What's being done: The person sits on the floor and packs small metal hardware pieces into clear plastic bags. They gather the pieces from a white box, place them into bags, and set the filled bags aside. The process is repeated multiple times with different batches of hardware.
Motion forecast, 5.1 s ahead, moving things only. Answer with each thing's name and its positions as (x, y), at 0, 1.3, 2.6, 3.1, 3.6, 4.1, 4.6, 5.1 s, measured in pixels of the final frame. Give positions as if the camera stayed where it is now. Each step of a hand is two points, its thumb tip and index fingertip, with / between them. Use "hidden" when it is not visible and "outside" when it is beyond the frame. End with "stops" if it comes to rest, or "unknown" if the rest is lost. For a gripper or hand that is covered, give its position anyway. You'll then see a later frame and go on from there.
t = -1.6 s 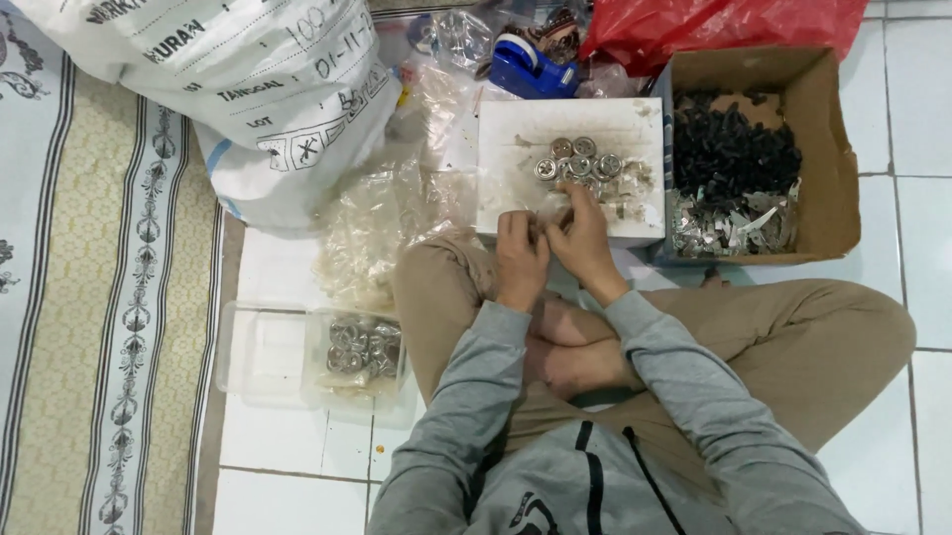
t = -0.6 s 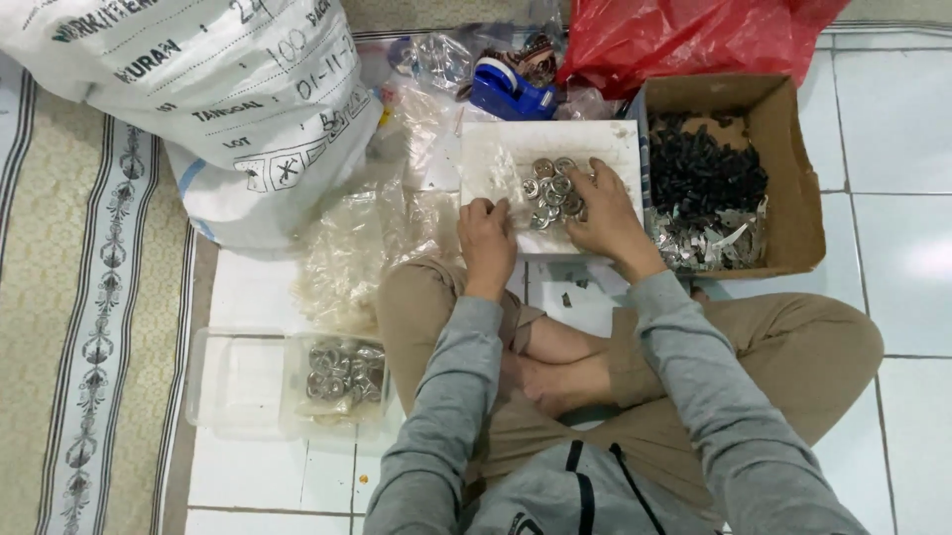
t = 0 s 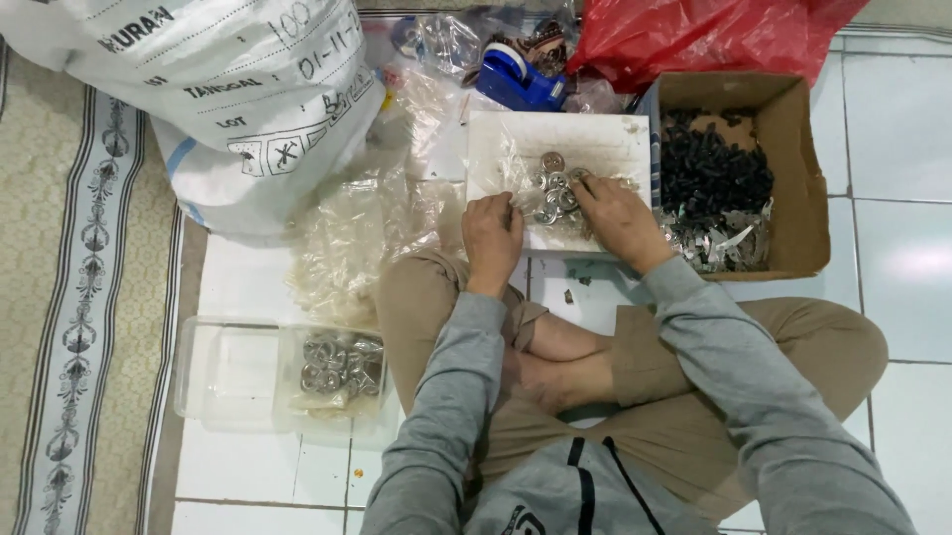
bunch of silver metal rings: (558, 198) (564, 193) (545, 198) (565, 190) (572, 189) (580, 199) (572, 204) (565, 208)
left hand: (515, 211)/(512, 197) (519, 207)/(519, 199) (538, 201)/(541, 184) (531, 219)/(530, 198) (558, 201)/(562, 208) (538, 208)/(539, 206) (552, 213)/(556, 210) (527, 192)/(529, 189)
right hand: (584, 208)/(572, 186) (599, 187)/(597, 165) (549, 182)/(550, 184) (567, 196)/(600, 165) (570, 198)/(580, 178) (591, 179)/(599, 168) (559, 210)/(564, 193) (558, 201)/(571, 173)

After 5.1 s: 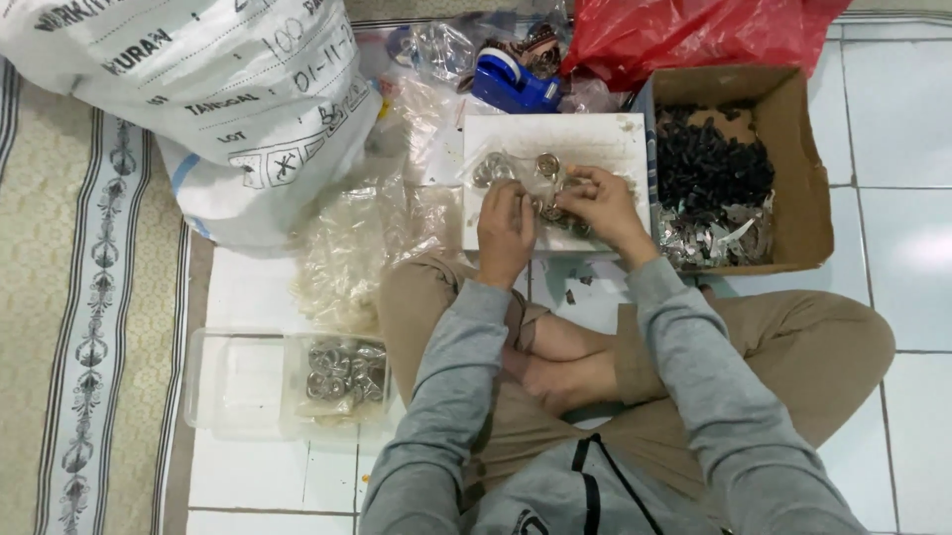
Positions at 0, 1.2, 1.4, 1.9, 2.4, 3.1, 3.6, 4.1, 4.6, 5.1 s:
bunch of silver metal rings: (565, 208) (582, 203) (590, 202) (565, 213) (549, 183) (561, 190) (568, 196) stops
left hand: (525, 194)/(526, 190) (542, 209)/(525, 192) (547, 210)/(537, 203) (547, 212)/(549, 203) (537, 204)/(541, 192) (495, 176)/(495, 156) (512, 191)/(512, 181) (521, 192)/(521, 183) stops
right hand: (558, 201)/(571, 173) (585, 188)/(588, 181) (603, 184)/(604, 181) (566, 204)/(568, 205) (548, 198)/(556, 166) (523, 144)/(528, 128) (540, 223)/(577, 173) (561, 204)/(570, 186) (565, 207)/(572, 187) (566, 207)/(575, 193)

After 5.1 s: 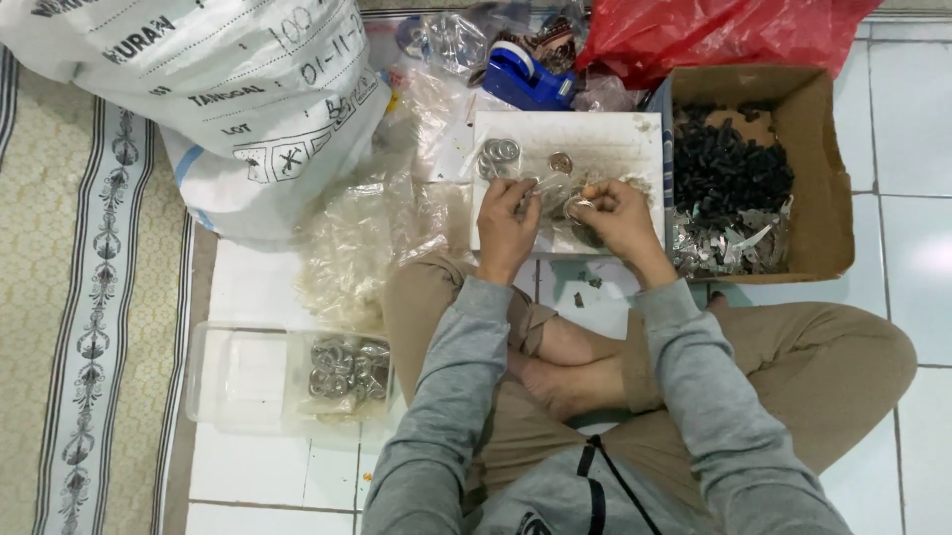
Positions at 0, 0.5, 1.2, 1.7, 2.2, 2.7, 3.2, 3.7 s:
bunch of silver metal rings: (577, 205) (584, 210) (593, 216) (583, 194) (578, 200) (576, 200) (538, 193) hidden
left hand: (533, 195)/(536, 183) (529, 192)/(534, 177) (538, 192)/(537, 185) (511, 185)/(513, 180) (516, 185)/(516, 179) (529, 191)/(528, 183) (512, 185)/(515, 175) (510, 179)/(513, 171)
right hand: (575, 210)/(584, 196) (561, 192)/(588, 143) (593, 238)/(617, 196) (582, 213)/(593, 160) (573, 217)/(574, 159) (570, 223)/(574, 169) (549, 203)/(565, 159) (559, 193)/(547, 150)

